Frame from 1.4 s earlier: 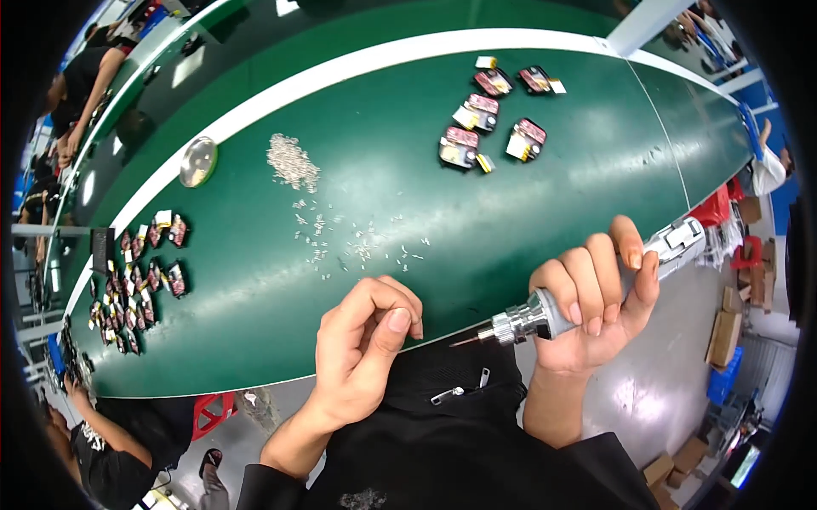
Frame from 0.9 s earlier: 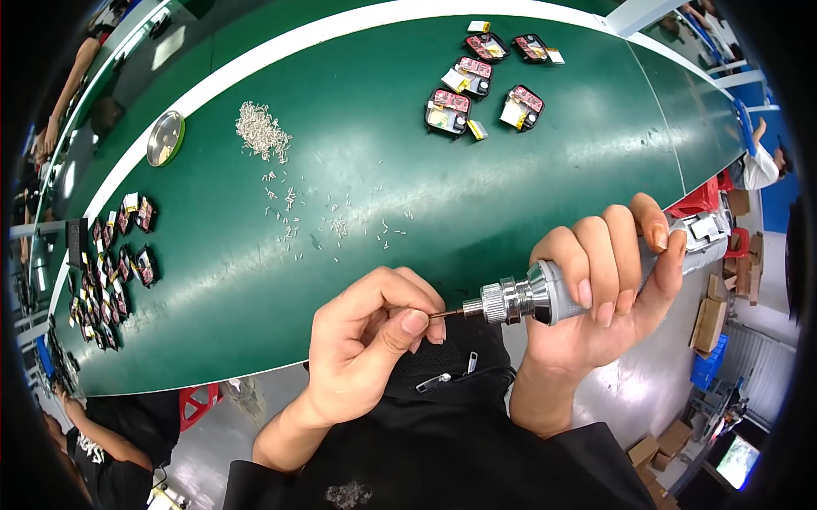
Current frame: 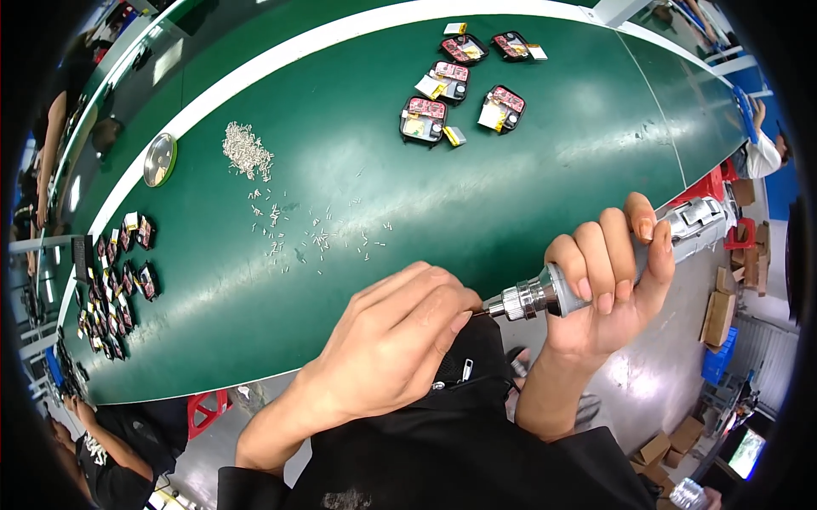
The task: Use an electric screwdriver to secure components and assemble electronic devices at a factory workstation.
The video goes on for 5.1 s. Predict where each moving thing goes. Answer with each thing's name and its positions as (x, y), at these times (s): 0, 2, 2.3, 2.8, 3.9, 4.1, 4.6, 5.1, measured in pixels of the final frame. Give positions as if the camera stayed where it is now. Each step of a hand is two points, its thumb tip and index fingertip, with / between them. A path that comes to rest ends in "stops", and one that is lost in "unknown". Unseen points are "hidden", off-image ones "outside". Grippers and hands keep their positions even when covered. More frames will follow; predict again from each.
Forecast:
grey electric screwdriver: (606, 265) (634, 240) (624, 238) (624, 244) (591, 268) (567, 267) (589, 274) (575, 277)
black device with red circuit board: (424, 121) (503, 270) (504, 267) (504, 267) (125, 255) hidden hidden hidden
left hand: (458, 313)/(463, 306) (454, 300)/(476, 267) (456, 302)/(478, 267) (452, 307)/(477, 269) (208, 275)/(187, 238) (251, 244)/(246, 225) (221, 222)/(219, 224) (258, 221)/(254, 224)
right hand: (672, 231)/(650, 239) (700, 235)/(652, 225) (694, 228)/(647, 220) (691, 230)/(643, 229) (644, 270)/(616, 267) (612, 255)/(588, 261) (627, 257)/(607, 266) (613, 263)/(592, 271)

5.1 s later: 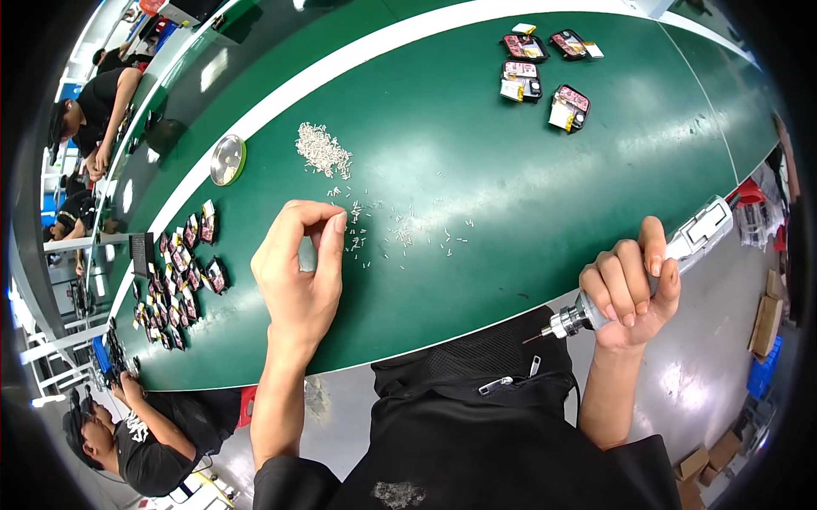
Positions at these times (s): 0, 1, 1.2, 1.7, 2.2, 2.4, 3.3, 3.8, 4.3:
grey electric screwdriver: (641, 273) (646, 309) (650, 303) (677, 285) (709, 275) (712, 293) (647, 285) (718, 245) (698, 219)
black device with red circuit board: (569, 108) (569, 108) (569, 108) (569, 108) (569, 108) (568, 111) (576, 256) (572, 266) (572, 265)
tiny silver screw: hidden (493, 334) (505, 333) (546, 318) (600, 289) (606, 305) (611, 275) (613, 253) hidden
left hand: (336, 217)/(333, 219) (483, 317)/(494, 343) (502, 321)/(500, 336) (538, 310)/(535, 323) (574, 160)/(590, 115) (564, 136)/(573, 101) (549, 281)/(565, 247) (537, 280)/(560, 250) (538, 283)/(557, 251)
right hand: (675, 259)/(656, 267) (742, 283)/(713, 292) (737, 276)/(709, 286) (736, 256)/(718, 264) (741, 256)/(731, 264) (740, 275)/(730, 281) (614, 280)/(605, 293) (769, 250)/(736, 229) (745, 213)/(705, 201)

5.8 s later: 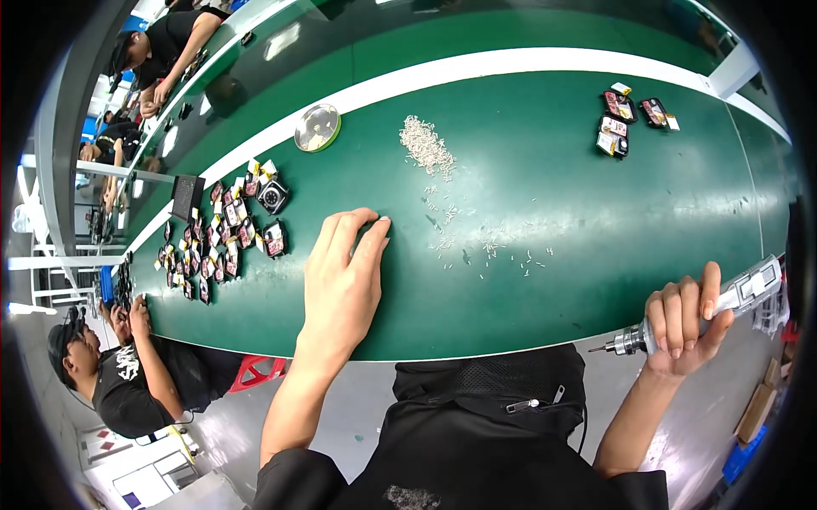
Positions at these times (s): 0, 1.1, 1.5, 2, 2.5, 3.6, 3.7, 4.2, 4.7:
grey electric screwdriver: (700, 312) (702, 333) (699, 332) (715, 330) (732, 333) (681, 338) (681, 339) (681, 334) (747, 316)
black device with red circuit board: (619, 105) (619, 105) (619, 105) (619, 105) (619, 105) hidden hidden (640, 300) (635, 306)
tiny silver screw: hidden hidden (591, 339) (593, 331) hidden (570, 378) (566, 379) (621, 344) (670, 304)
left hand: (376, 246)/(381, 223) (588, 323)/(594, 335) (589, 330)/(596, 342) (592, 323)/(587, 339) (633, 317)/(633, 305) (622, 283)/(637, 261) (621, 291)/(637, 268) (609, 317)/(622, 295) (591, 316)/(621, 293)
right hand: (732, 314)/(709, 310) (763, 308)/(747, 314) (762, 310)/(747, 314) (757, 320)/(739, 324) (759, 319)/(746, 324) (667, 330)/(652, 340) (667, 330)/(652, 340) (653, 333)/(642, 341) (779, 320)/(759, 302)

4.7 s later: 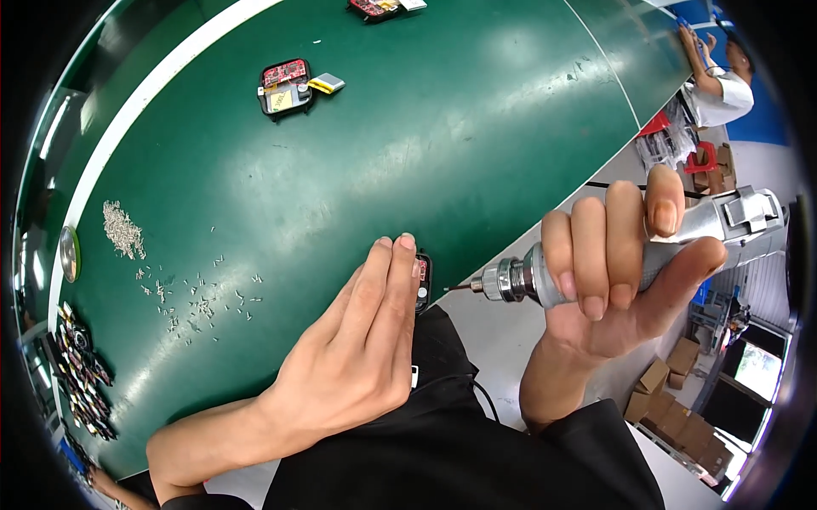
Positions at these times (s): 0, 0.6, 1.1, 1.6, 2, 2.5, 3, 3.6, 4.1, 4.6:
grey electric screwdriver: (638, 255) (581, 213) (610, 256) (561, 280) (498, 267) (506, 267) (511, 315) (501, 369) (494, 375) (525, 322)
black device with red circuit board: (420, 282) (420, 271) (417, 278) (113, 351) hidden hidden hidden hidden hidden hidden
tiny silver screw: hidden hidden hidden hidden hidden hidden hidden hidden (329, 405) (335, 385)
left hand: (371, 313)/(394, 270) (373, 310)/(398, 269) (385, 314)/(398, 269) (150, 362)/(115, 328) (144, 289)/(133, 275) (127, 288)/(119, 287) (244, 350)/(237, 351) (298, 396)/(318, 398) (312, 403)/(332, 404) (294, 372)/(310, 345)
right hand: (720, 244)/(663, 226) (693, 192)/(605, 190) (580, 296)/(553, 243) (643, 316)/(597, 275) (539, 238)/(514, 246) (543, 249)/(516, 254) (610, 267)/(571, 288) (684, 309)/(631, 331) (680, 337)/(622, 354) (660, 265)/(619, 295)

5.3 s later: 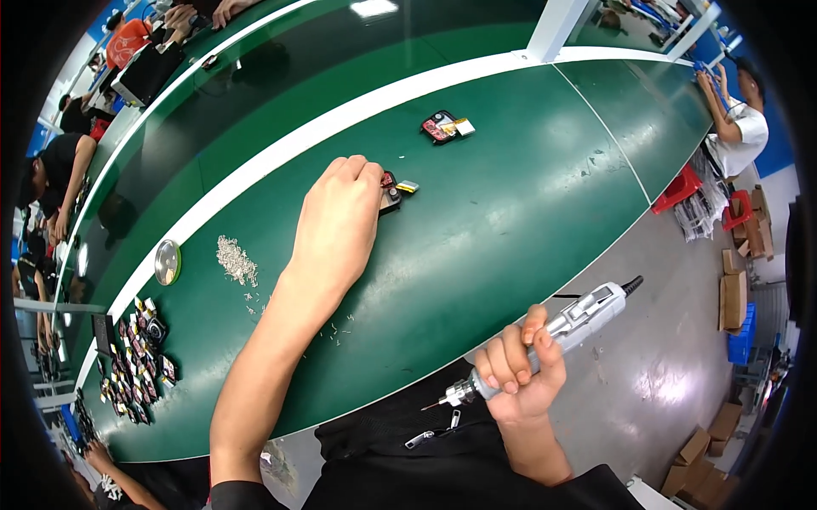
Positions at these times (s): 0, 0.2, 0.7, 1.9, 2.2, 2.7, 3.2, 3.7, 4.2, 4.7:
grey electric screwdriver: (543, 342) (522, 357) (527, 349) (531, 307) (541, 342) (513, 310) (514, 309) (514, 316) (490, 359) (488, 359)
black device with red circuit board: (386, 193) (420, 247) (455, 337) (464, 341) (460, 359) (167, 345) (167, 345) (167, 345) hidden hidden
tiny silver screw: (424, 408) (405, 426) hidden hidden hidden hidden hidden hidden hidden hidden
left hand: (380, 191)/(376, 181) (409, 251)/(411, 237) (427, 364)/(442, 331) (425, 366)/(438, 336) (429, 386)/(439, 354) (232, 344)/(213, 323) (249, 311)/(248, 303) (253, 324)/(254, 334) (353, 387)/(372, 408) (379, 385)/(382, 401)
right hand: (549, 328)/(532, 338) (504, 359)/(494, 364) (485, 367)/(478, 369) (550, 319)/(525, 311) (581, 381)/(562, 338) (550, 296)/(524, 307) (542, 288)/(522, 302) (543, 288)/(525, 305) (579, 307)/(532, 330) (575, 309)/(524, 333)

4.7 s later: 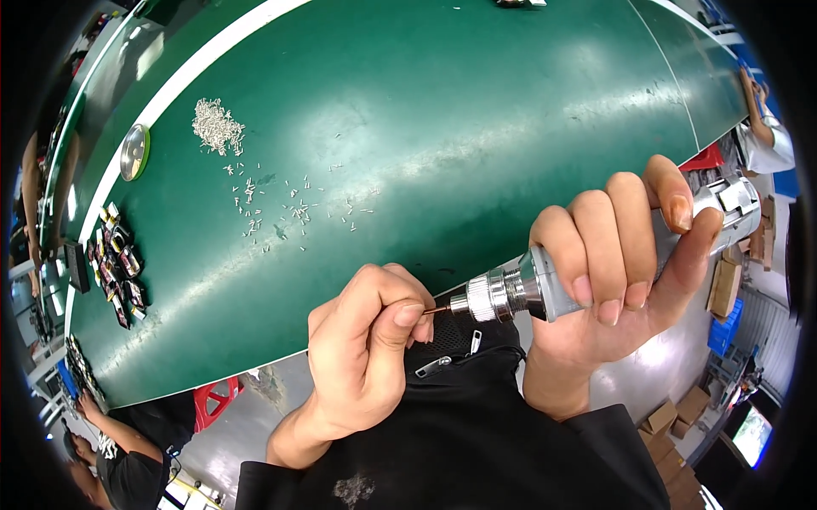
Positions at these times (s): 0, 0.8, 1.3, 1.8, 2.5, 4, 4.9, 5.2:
grey electric screwdriver: (606, 261) (633, 194) (646, 187) (647, 238) (602, 269) (687, 206) (601, 158) (598, 172)
black device with red circuit board: outside outside outside (499, 153) (510, 234) (519, 233) hidden hidden
tiny silver screw: (424, 312) (493, 227) (516, 228) (521, 305) hidden hidden hidden hidden
left hand: (415, 293)/(415, 318) (433, 63)/(432, 45) (517, 7)/outside (485, 193)/(507, 132) (475, 252)/(496, 219) (480, 272)/(488, 233) (118, 270)/(95, 261) (96, 273)/(70, 261)
right hand: (718, 214)/(686, 226) (653, 169)/(637, 176) (650, 174)/(633, 180) (643, 235)/(622, 242) (549, 266)/(542, 276) (683, 229)/(651, 195) (613, 134)/(595, 137) (577, 144)/(568, 159)

